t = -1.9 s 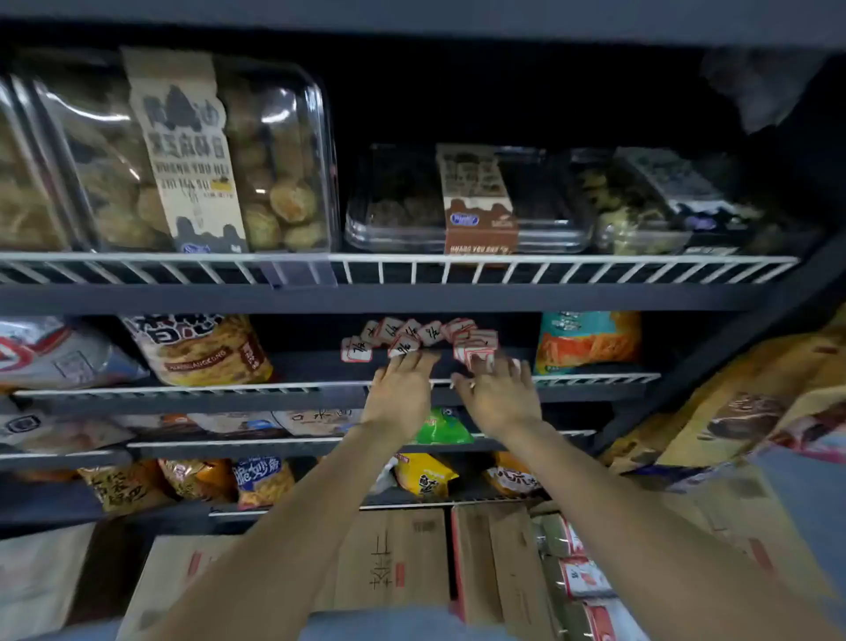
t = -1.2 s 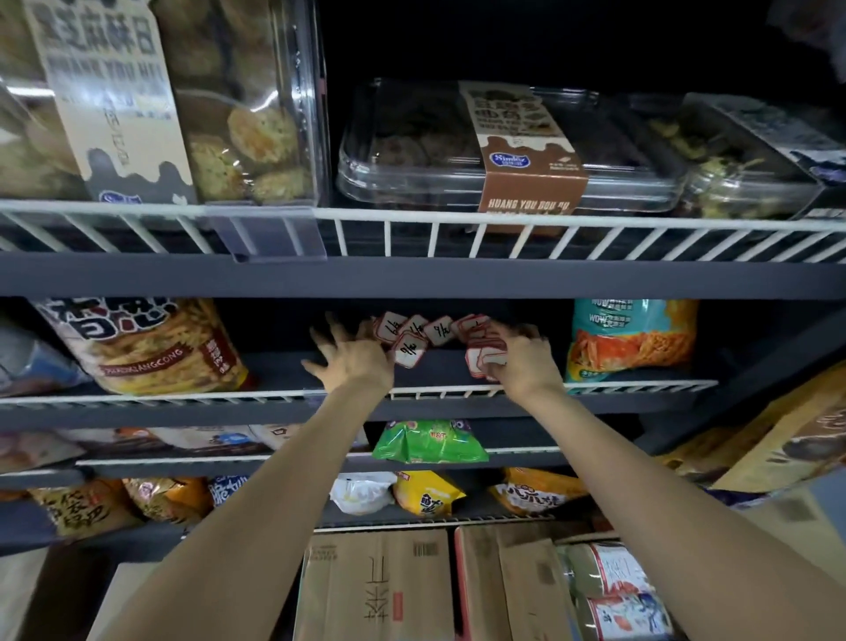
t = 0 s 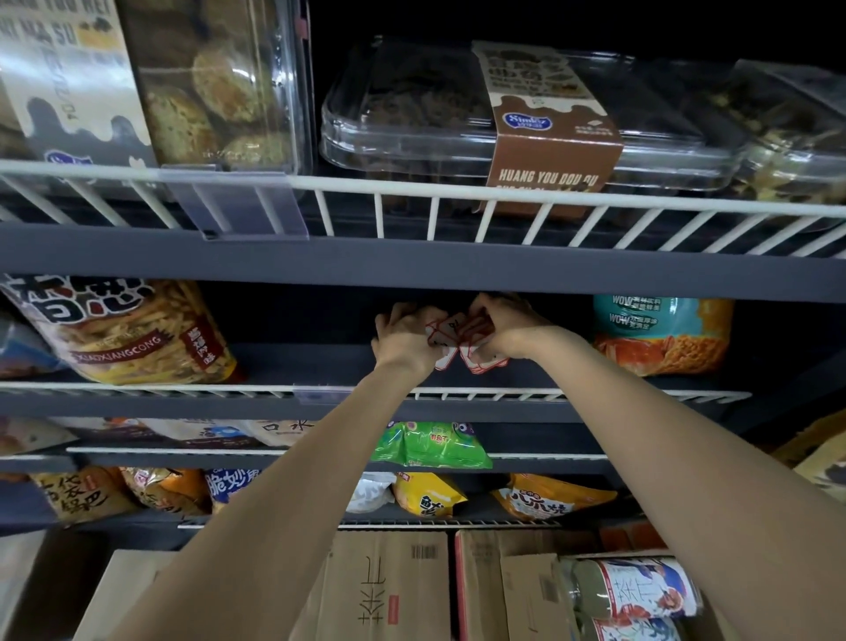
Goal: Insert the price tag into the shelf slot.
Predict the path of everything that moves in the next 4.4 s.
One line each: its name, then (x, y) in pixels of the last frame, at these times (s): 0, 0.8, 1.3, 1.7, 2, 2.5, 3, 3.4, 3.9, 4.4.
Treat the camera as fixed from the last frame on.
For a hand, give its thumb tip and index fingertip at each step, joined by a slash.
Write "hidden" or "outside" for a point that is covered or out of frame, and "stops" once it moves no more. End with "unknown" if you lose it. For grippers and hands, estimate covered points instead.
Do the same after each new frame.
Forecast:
stack of red-bordered price tags: (459, 340) (459, 349) (457, 350) (459, 355) (462, 354) (480, 360) (455, 362) (135, 398) hidden hidden
price tag marked 20: hidden hidden hidden hidden hidden hidden (464, 360) (139, 384) hidden hidden
left hand: (444, 339)/(443, 308) (457, 352)/(452, 318) (457, 338)/(442, 312) (452, 330)/(462, 318) (456, 323)/(461, 313) (471, 330)/(471, 366) (443, 333)/(452, 336) (96, 378)/(142, 318) unknown
right hand: (472, 360)/(471, 314) (465, 362)/(468, 324) (456, 361)/(465, 328) (448, 361)/(460, 331) (451, 365)/(460, 333) (486, 357)/(474, 340) (451, 368)/(449, 354) (109, 423)/(103, 374) unknown

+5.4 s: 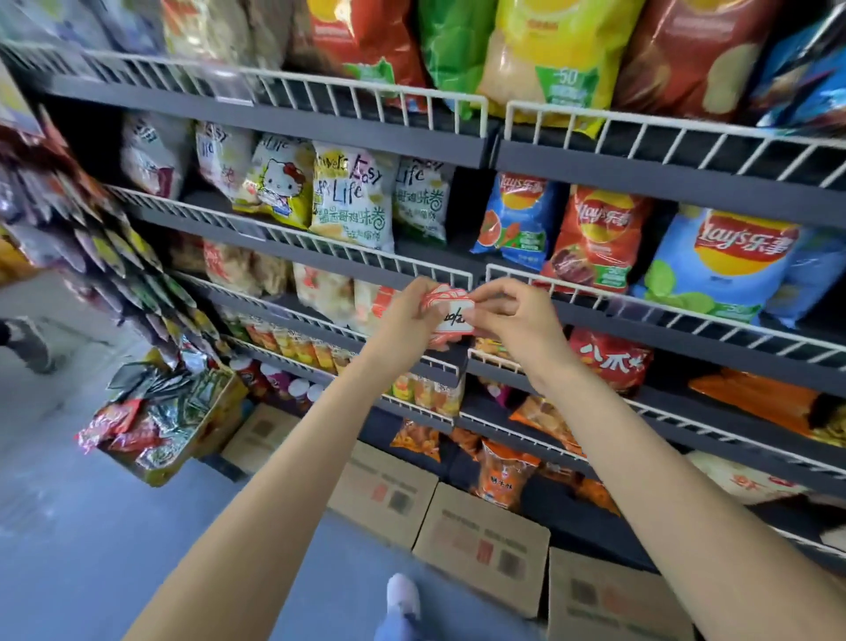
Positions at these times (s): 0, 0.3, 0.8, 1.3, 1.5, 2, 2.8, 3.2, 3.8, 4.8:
stack of red-bordered price tags: (448, 316) (365, 255) (230, 184) (86, 73) outside outside outside outside outside outside
price tag marked 20: (455, 316) (373, 257) (237, 185) (100, 73) outside outside outside outside outside outside
left hand: (443, 298)/(448, 297) (363, 241)/(367, 242) (228, 169)/(235, 169) (81, 51)/(99, 57) outside outside outside outside outside outside
right hand: (464, 311)/(468, 301) (378, 254)/(381, 245) (242, 182)/(240, 175) (89, 64)/(90, 56) outside outside outside outside outside outside

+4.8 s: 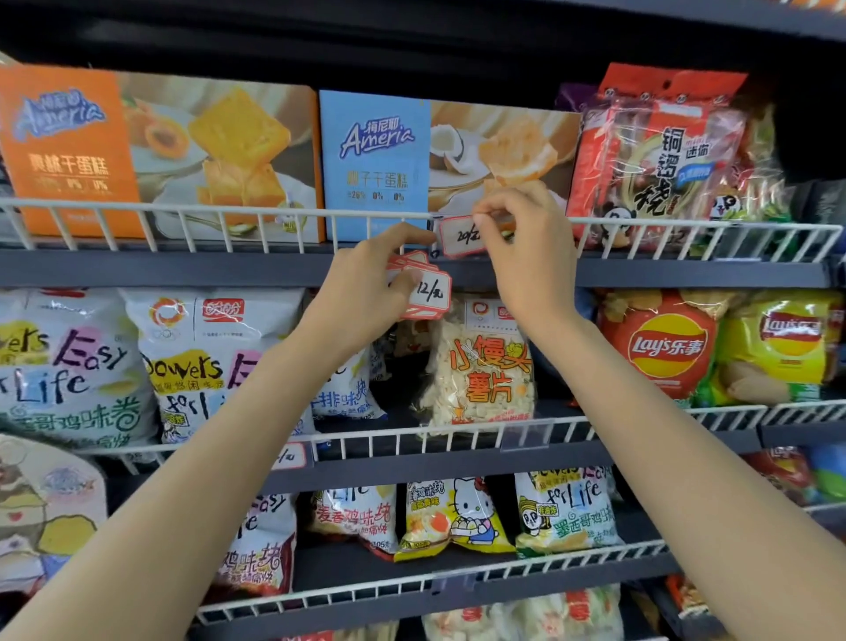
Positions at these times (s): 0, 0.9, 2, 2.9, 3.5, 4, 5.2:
stack of red-bordered price tags: (422, 288) (424, 278) (591, 282) (738, 264) (755, 284) (749, 278) (712, 294)
price tag marked 12: (427, 289) (428, 280) (596, 278) (794, 254) (796, 221) (782, 228) (750, 240)
left hand: (415, 266)/(434, 234) (413, 251)/(435, 226) (592, 251)/(585, 231) (735, 255)/(726, 224) (758, 267)/(724, 224) (755, 268)/(727, 229) (720, 282)/(748, 244)
right hand: (480, 209)/(476, 213) (478, 234)/(470, 218) (603, 273)/(612, 271) (819, 246)/(813, 246) (829, 214)/(809, 218) (811, 214)/(798, 224) (777, 223)/(767, 225)

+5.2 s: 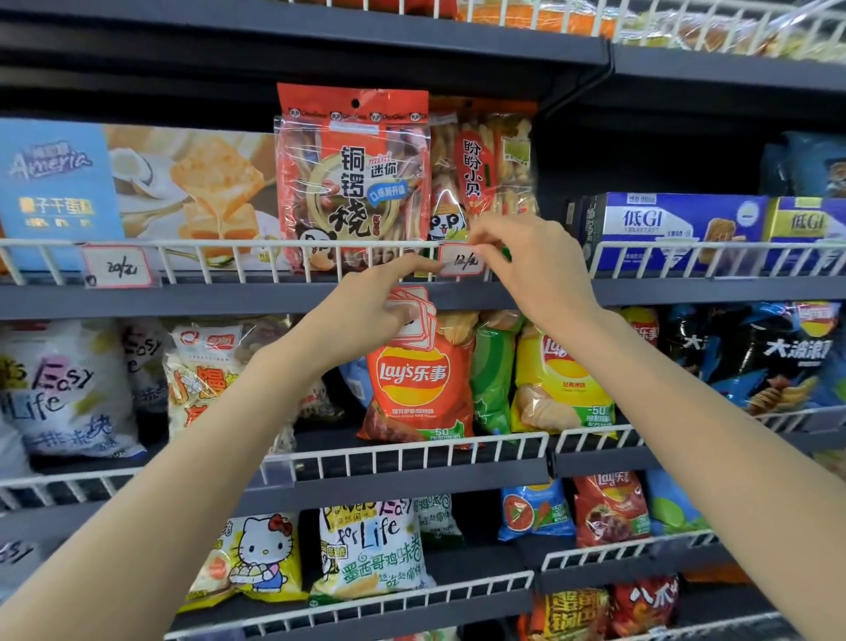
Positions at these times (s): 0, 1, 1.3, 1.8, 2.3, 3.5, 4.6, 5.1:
stack of red-bordered price tags: (412, 317) (426, 313) (415, 297) (518, 304) (744, 295) (748, 296) (722, 310) (721, 310)
price tag marked 20: hidden hidden hidden hidden (767, 292) (792, 229) (753, 263) (754, 264)
price tag marked 15: hidden hidden hidden hidden hidden (753, 299) (725, 315) (723, 314)
left hand: (417, 304)/(446, 264) (428, 296)/(440, 247) (411, 279)/(415, 247) (524, 287)/(522, 267) (751, 287)/(736, 269) (763, 286)/(739, 246) (735, 307)/(739, 260) (733, 305)/(735, 256)
right hand: (475, 241)/(472, 242) (488, 263)/(480, 244) (488, 278)/(477, 240) (525, 297)/(536, 290) (759, 293)/(769, 286) (807, 221)/(787, 211) (756, 271)/(754, 242) (757, 266)/(755, 242)

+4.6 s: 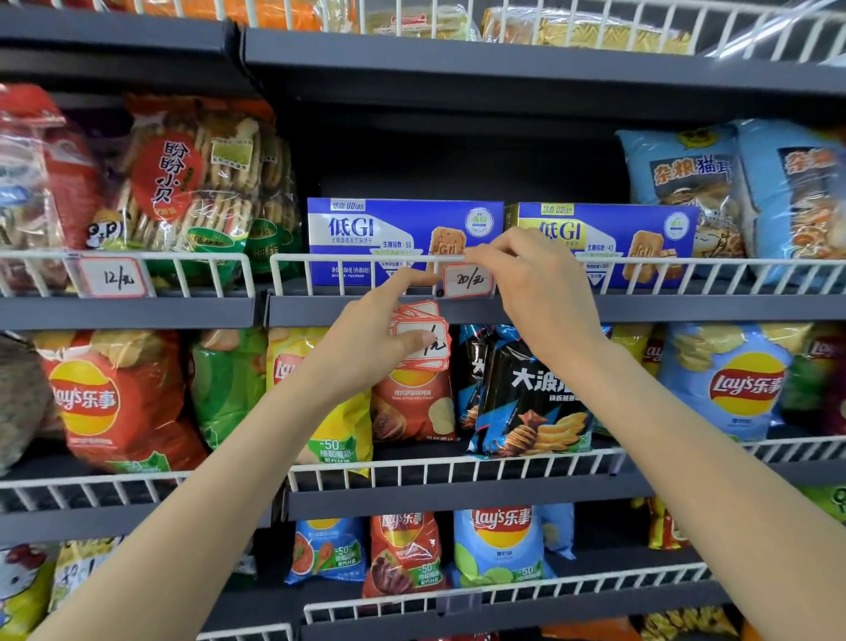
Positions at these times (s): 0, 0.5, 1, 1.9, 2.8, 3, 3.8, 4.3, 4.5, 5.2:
stack of red-bordered price tags: (422, 334) (422, 334) (420, 332) (713, 323) outside outside outside outside stops
price tag marked 20: (467, 279) (466, 280) (463, 280) (522, 282) hidden hidden hidden hidden hidden hidden
price tag marked 15: (424, 340) (425, 338) (423, 335) (754, 321) outside outside outside outside outside outside
left hand: (435, 331)/(443, 275) (433, 328)/(441, 270) (433, 322)/(436, 265) (724, 305)/(708, 290) outside outside outside outside outside outside
right hand: (487, 288)/(476, 254) (485, 282)/(477, 254) (480, 287)/(474, 255) (725, 330)/(749, 322) outside outside outside outside outside outside

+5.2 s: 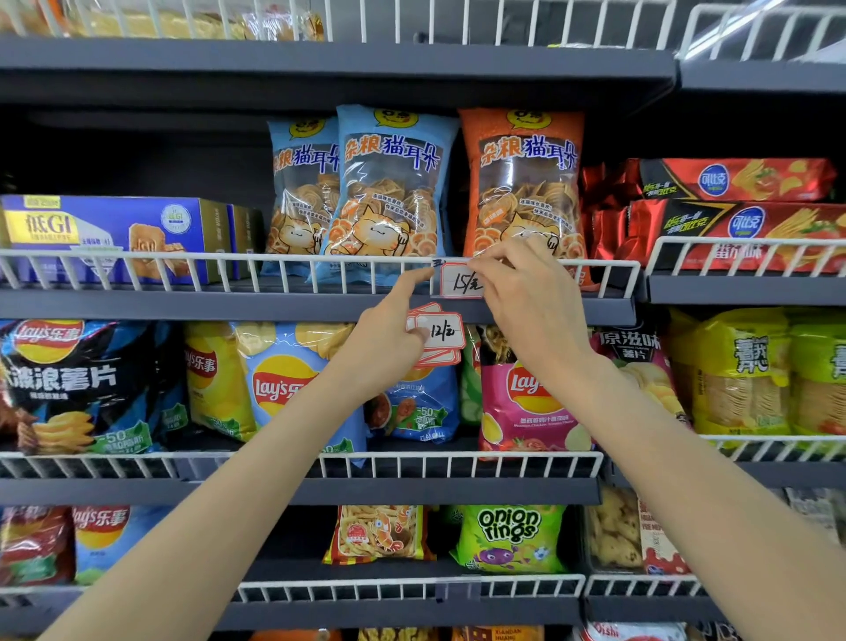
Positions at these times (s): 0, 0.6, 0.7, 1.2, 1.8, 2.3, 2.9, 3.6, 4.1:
stack of red-bordered price tags: (438, 336) (418, 307) (416, 308) (415, 309) (478, 307) (759, 298) outside outside outside
price tag marked 15: (463, 280) (459, 281) (458, 282) (454, 280) (488, 282) (521, 283) hidden hidden hidden
price tag marked 12: (440, 330) (419, 302) (416, 304) (415, 306) (482, 302) (771, 288) outside outside outside
left hand: (420, 323)/(436, 264) (394, 297)/(431, 238) (391, 296)/(433, 237) (393, 299)/(432, 235) (469, 294)/(474, 265) (759, 286)/(757, 277) outside outside outside
right hand: (496, 287)/(479, 265) (485, 281)/(474, 262) (489, 280)/(476, 265) (477, 273)/(469, 261) (482, 289)/(493, 287) (782, 277)/(787, 268) outside outside outside

